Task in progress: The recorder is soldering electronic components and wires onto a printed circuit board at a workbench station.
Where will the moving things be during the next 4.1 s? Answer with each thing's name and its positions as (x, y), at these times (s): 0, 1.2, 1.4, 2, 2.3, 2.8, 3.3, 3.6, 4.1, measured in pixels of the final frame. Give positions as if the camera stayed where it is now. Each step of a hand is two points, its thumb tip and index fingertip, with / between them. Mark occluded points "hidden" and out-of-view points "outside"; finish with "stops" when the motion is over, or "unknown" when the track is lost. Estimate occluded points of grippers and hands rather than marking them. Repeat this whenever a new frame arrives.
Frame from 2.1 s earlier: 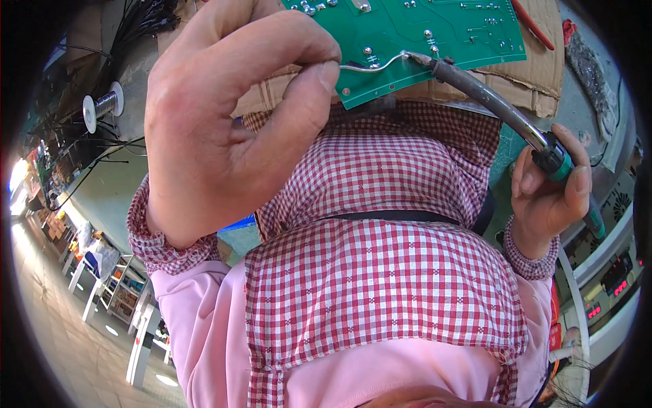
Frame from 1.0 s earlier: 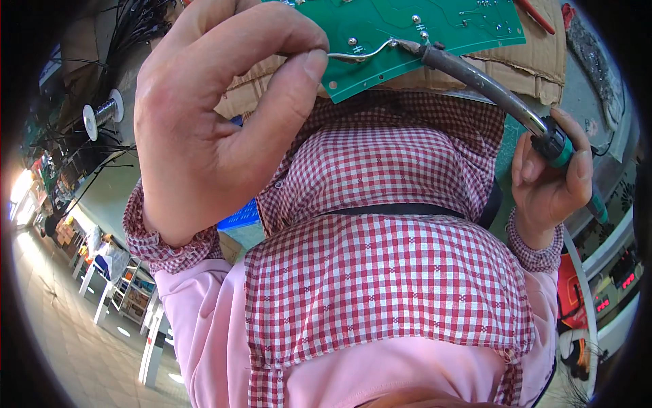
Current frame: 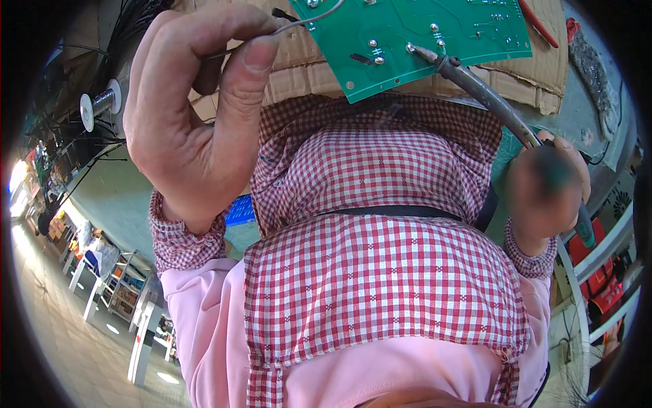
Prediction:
soldering iron with green and black handle: (524, 133) (526, 90) (523, 94) (518, 99) (514, 101) (508, 104) (511, 88) (541, 67) (552, 71)
piece of silver solder wire: (309, 20) (362, 19) (363, 18) (364, 12) (364, 9) (175, 55) (190, 36) (201, 25) (219, 7)
left hand: (252, 43)/(240, 13) (306, 17)/outside (297, 23)/outside (328, 4)/outside (342, 4)/outside (134, 89)/(135, 81) (94, 167)/(95, 161) (78, 161)/(79, 160) (102, 78)/(89, 96)
right hand: (575, 193)/(558, 126) (593, 137)/(542, 75) (588, 149)/(541, 83) (584, 159)/(537, 87) (577, 176)/(535, 94) (568, 173)/(536, 94) (568, 155)/(542, 90) (587, 135)/(561, 82) (585, 126)/(570, 87)

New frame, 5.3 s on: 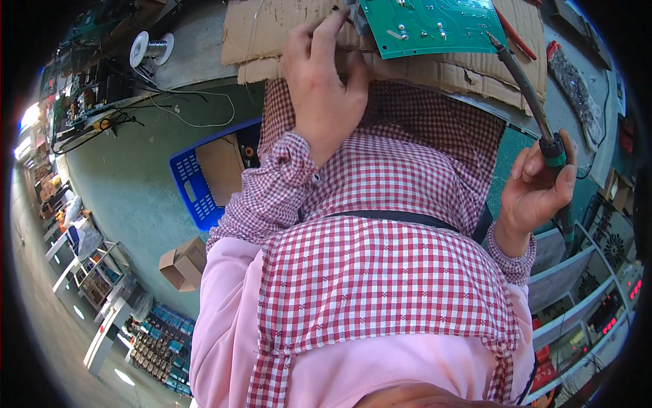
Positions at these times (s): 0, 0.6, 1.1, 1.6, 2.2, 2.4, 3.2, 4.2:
soldering iron with green and black handle: (541, 120) (523, 101) (508, 60) (503, 31) (541, 76) (523, 75) (508, 82) (505, 82)
green printed circuit board: (432, 15) (432, 15) (415, 15) (426, 26) (444, 16) (444, 16) (442, 41) (439, 46)
short red wire: hidden (356, 38) (341, 57) hidden hidden hidden hidden hidden
left hand: (358, 45)/(345, 25) (345, 42)/(337, 21) (329, 82)/(329, 76) (360, 85)/(364, 81) (370, 90)/(372, 82) (371, 91)/(372, 81) (373, 90)/(374, 88) (371, 93)/(371, 92)
right hand: (575, 173)/(555, 124) (499, 76)/(529, 43) (464, 49)/(492, 4) (468, 62)/(487, 34) (597, 141)/(564, 75) (582, 115)/(544, 84) (563, 101)/(530, 84) (554, 95)/(530, 94)

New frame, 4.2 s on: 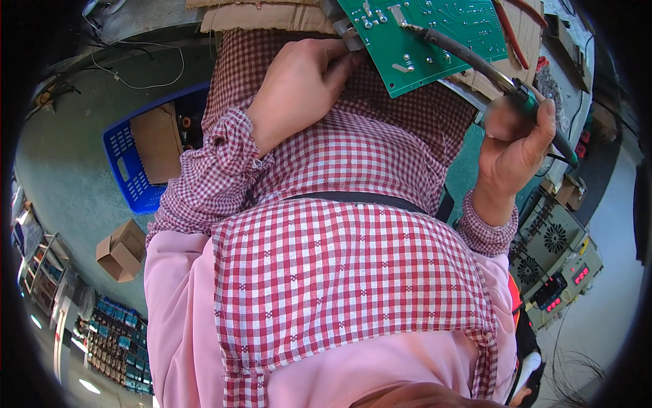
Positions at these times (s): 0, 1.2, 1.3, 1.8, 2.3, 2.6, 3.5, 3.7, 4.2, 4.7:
soldering iron with green and black handle: (504, 84) (503, 89) (510, 99) (504, 115) (503, 116) (503, 116) (499, 89) (502, 93) (506, 90) (502, 94)
green printed circuit board: (428, 31) (426, 36) (426, 36) (419, 40) (419, 43) (418, 44) (424, 39) (427, 39) (436, 23) (437, 35)
left hand: (354, 63)/(351, 62) (352, 63)/(350, 64) (357, 65)/(354, 70) (358, 61)/(357, 66) (354, 65)/(354, 58) (352, 65)/(355, 59) (360, 70)/(360, 73) (361, 76)/(365, 77) (365, 79)/(362, 74) (365, 77)/(362, 72)
right hand: (551, 109)/(526, 101) (547, 122)/(524, 97) (552, 133)/(529, 106) (540, 144)/(521, 121) (539, 142)/(519, 120) (539, 143)/(519, 120) (545, 122)/(519, 95) (547, 125)/(520, 98) (553, 126)/(525, 103) (550, 130)/(523, 103)

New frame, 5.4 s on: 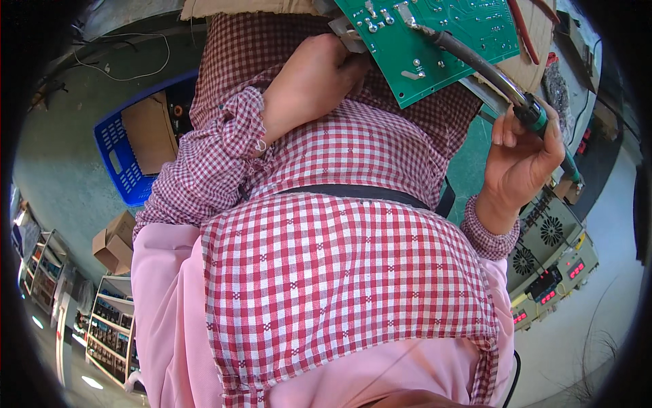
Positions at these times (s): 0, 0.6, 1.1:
left hand: (366, 64)/(366, 62) (373, 62)/(377, 61) (370, 62)/(380, 48)

